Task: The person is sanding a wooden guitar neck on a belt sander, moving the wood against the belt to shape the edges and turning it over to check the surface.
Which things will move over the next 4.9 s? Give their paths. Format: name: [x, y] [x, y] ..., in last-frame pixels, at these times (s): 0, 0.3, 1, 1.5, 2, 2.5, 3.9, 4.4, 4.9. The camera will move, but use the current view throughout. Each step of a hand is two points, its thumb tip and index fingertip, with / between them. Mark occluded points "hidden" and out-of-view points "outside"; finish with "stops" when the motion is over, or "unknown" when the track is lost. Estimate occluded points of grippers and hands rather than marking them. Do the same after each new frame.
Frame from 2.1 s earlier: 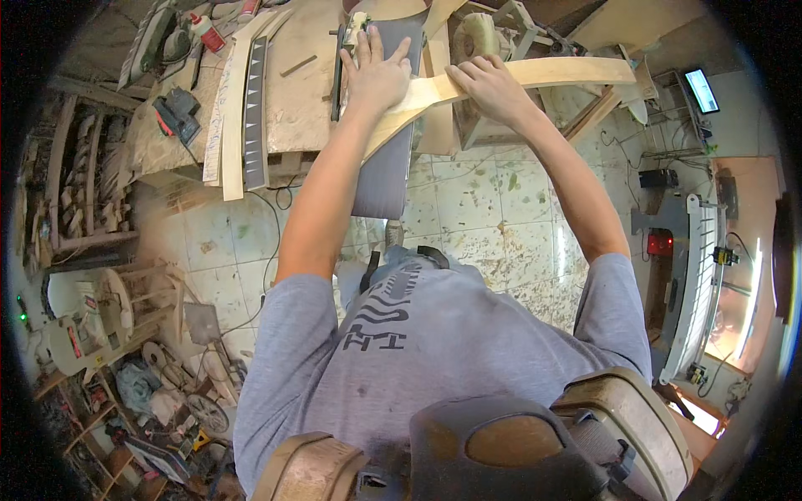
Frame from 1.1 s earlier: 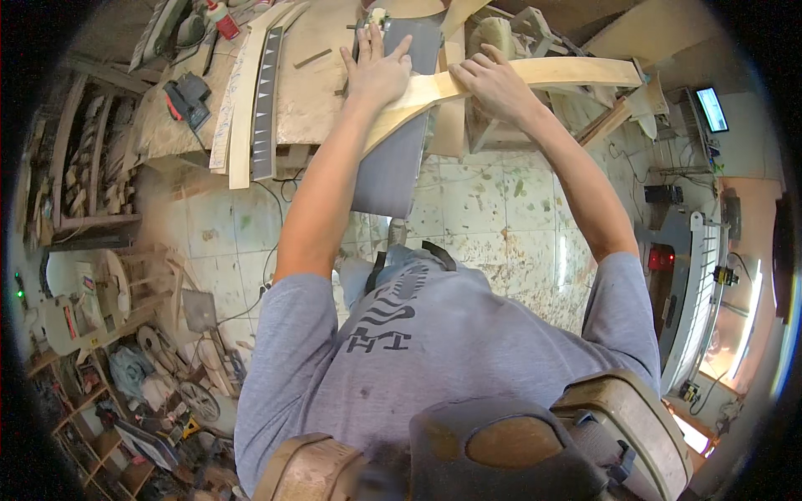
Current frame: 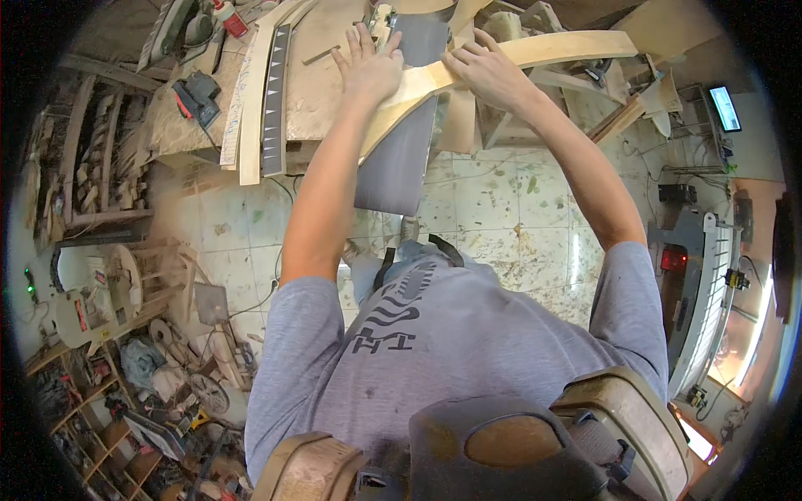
pale wooden guitar neck: [511, 54] [517, 59] [516, 59] [532, 59] [500, 41] [534, 61] [505, 35] [525, 54] [514, 52]
right hand: [467, 71]/[447, 54] [468, 76]/[449, 54] [466, 74]/[451, 58] [485, 74]/[466, 54] [463, 65]/[437, 47] [490, 73]/[472, 54] [458, 63]/[444, 49] [474, 66]/[463, 50] [471, 70]/[448, 50]

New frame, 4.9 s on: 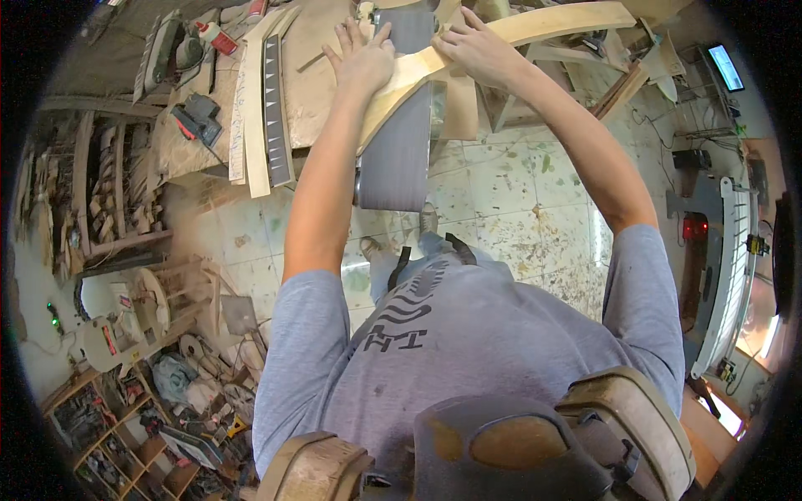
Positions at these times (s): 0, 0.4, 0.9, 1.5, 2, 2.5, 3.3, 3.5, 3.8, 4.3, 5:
pale wooden guitar neck: [504, 31] [516, 37] [497, 33] [537, 52] [508, 42] [544, 65] [579, 232] [562, 236] [556, 228] [536, 255] [489, 309]
right hand: [463, 56]/[436, 38] [473, 57]/[448, 40] [455, 58]/[428, 42] [493, 64]/[469, 43] [461, 59]/[437, 41] [492, 75]/[476, 55] [597, 250]/[581, 165] [581, 258]/[563, 171] [584, 239]/[560, 156] [582, 294]/[557, 211] [550, 430]/[491, 362]

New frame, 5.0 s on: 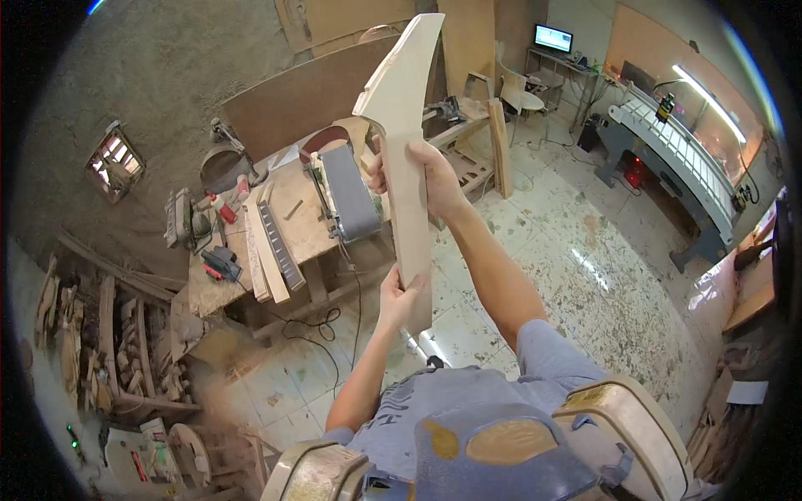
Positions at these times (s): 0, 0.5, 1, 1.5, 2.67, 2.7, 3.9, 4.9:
pale wooden guitar neck: [407, 188] [399, 199] [376, 205] [360, 212] [342, 234] [341, 234] [342, 249] [363, 253]
left hand: [422, 274]/[416, 261] [409, 289]/[394, 271] [369, 284]/[376, 271] [349, 293]/[366, 281] [323, 312]/[363, 302] [322, 313]/[363, 304] [330, 329]/[358, 318] [355, 321]/[343, 300]
right hand: [414, 141]/[380, 148] [423, 113]/[387, 134] [419, 95]/[385, 101] [404, 96]/[380, 111] [376, 124]/[362, 138] [375, 125]/[361, 139] [381, 141]/[363, 159] [393, 171]/[364, 172]

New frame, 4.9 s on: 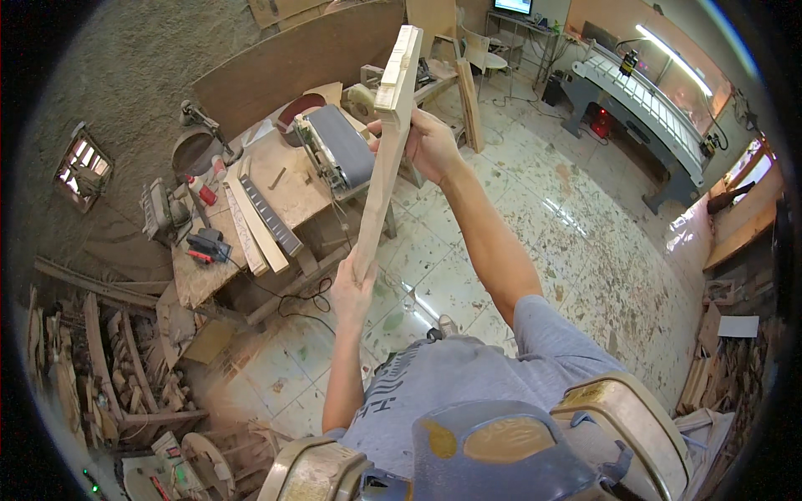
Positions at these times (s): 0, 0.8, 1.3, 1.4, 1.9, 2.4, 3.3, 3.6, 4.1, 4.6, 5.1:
pale wooden guitar neck: [381, 188] [375, 207] [370, 211] [370, 209] [360, 202] [368, 183] [365, 166] [363, 164] [358, 163] [351, 170] [343, 178]
left hand: [374, 266]/[357, 247] [374, 278]/[357, 256] [372, 281]/[353, 258] [371, 282]/[353, 259] [364, 281]/[344, 256] [371, 264]/[352, 240] [368, 258]/[348, 232] [372, 257]/[350, 231] [372, 258]/[350, 231] [373, 265]/[363, 250] [371, 268]/[366, 258]
right hand: [413, 103]/[381, 107] [391, 131]/[359, 142] [381, 129]/[351, 145] [380, 126]/[351, 142] [374, 115]/[346, 130] [380, 91]/[353, 110] [372, 79]/[351, 97] [368, 79]/[348, 96] [361, 82]/[344, 98] [356, 85]/[342, 98] [357, 90]/[345, 104]

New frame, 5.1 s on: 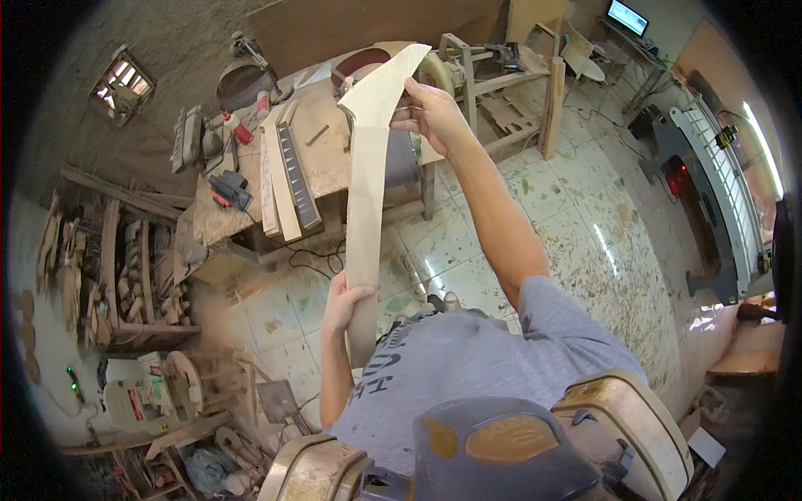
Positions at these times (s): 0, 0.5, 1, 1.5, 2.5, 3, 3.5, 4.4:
pale wooden guitar neck: [366, 185] [364, 193] [339, 212] [326, 246] [325, 254] [326, 262] [329, 268] [330, 260]
left hand: [370, 290]/[371, 273] [363, 294]/[364, 283] [342, 292]/[339, 277] [347, 305]/[352, 286] [346, 314]/[355, 294] [348, 317]/[355, 298] [349, 312]/[356, 298] [340, 322]/[349, 304]
right hand: [409, 80]/[392, 92] [405, 90]/[386, 101] [371, 124]/[354, 132] [338, 170]/[331, 166] [338, 187]/[331, 178] [338, 199]/[330, 187] [346, 215]/[337, 199] [357, 190]/[354, 187]

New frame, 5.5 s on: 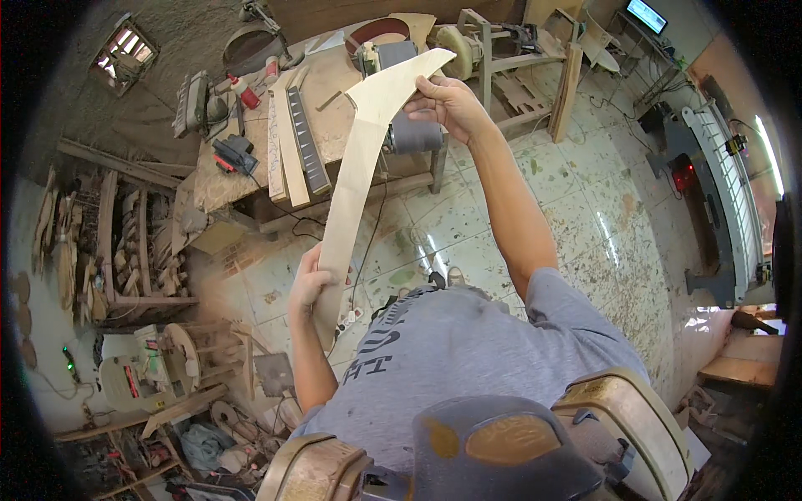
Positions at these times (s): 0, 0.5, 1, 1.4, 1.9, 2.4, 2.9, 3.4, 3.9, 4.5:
pale wooden guitar neck: [352, 185] [356, 181] [361, 171] [379, 123] [401, 103] [400, 104] [386, 116] [381, 136] [414, 101] [434, 79]
left hand: [332, 280]/[345, 247] [338, 277]/[347, 242] [342, 264]/[347, 226] [361, 204]/[351, 179] [397, 139]/[365, 115] [400, 133]/[370, 119] [384, 151]/[356, 137] [364, 216]/[334, 190] [398, 152]/[367, 124] [428, 103]/[398, 80]
right hand: [419, 78]/[409, 84] [423, 73]/[411, 80] [428, 66]/[416, 73] [435, 32]/[416, 42] [430, 24]/[424, 31] [416, 30]/[412, 39] [398, 42]/[415, 28] [399, 52]/[415, 34] [437, 27]/[451, 20] [458, 9]/[470, 6]

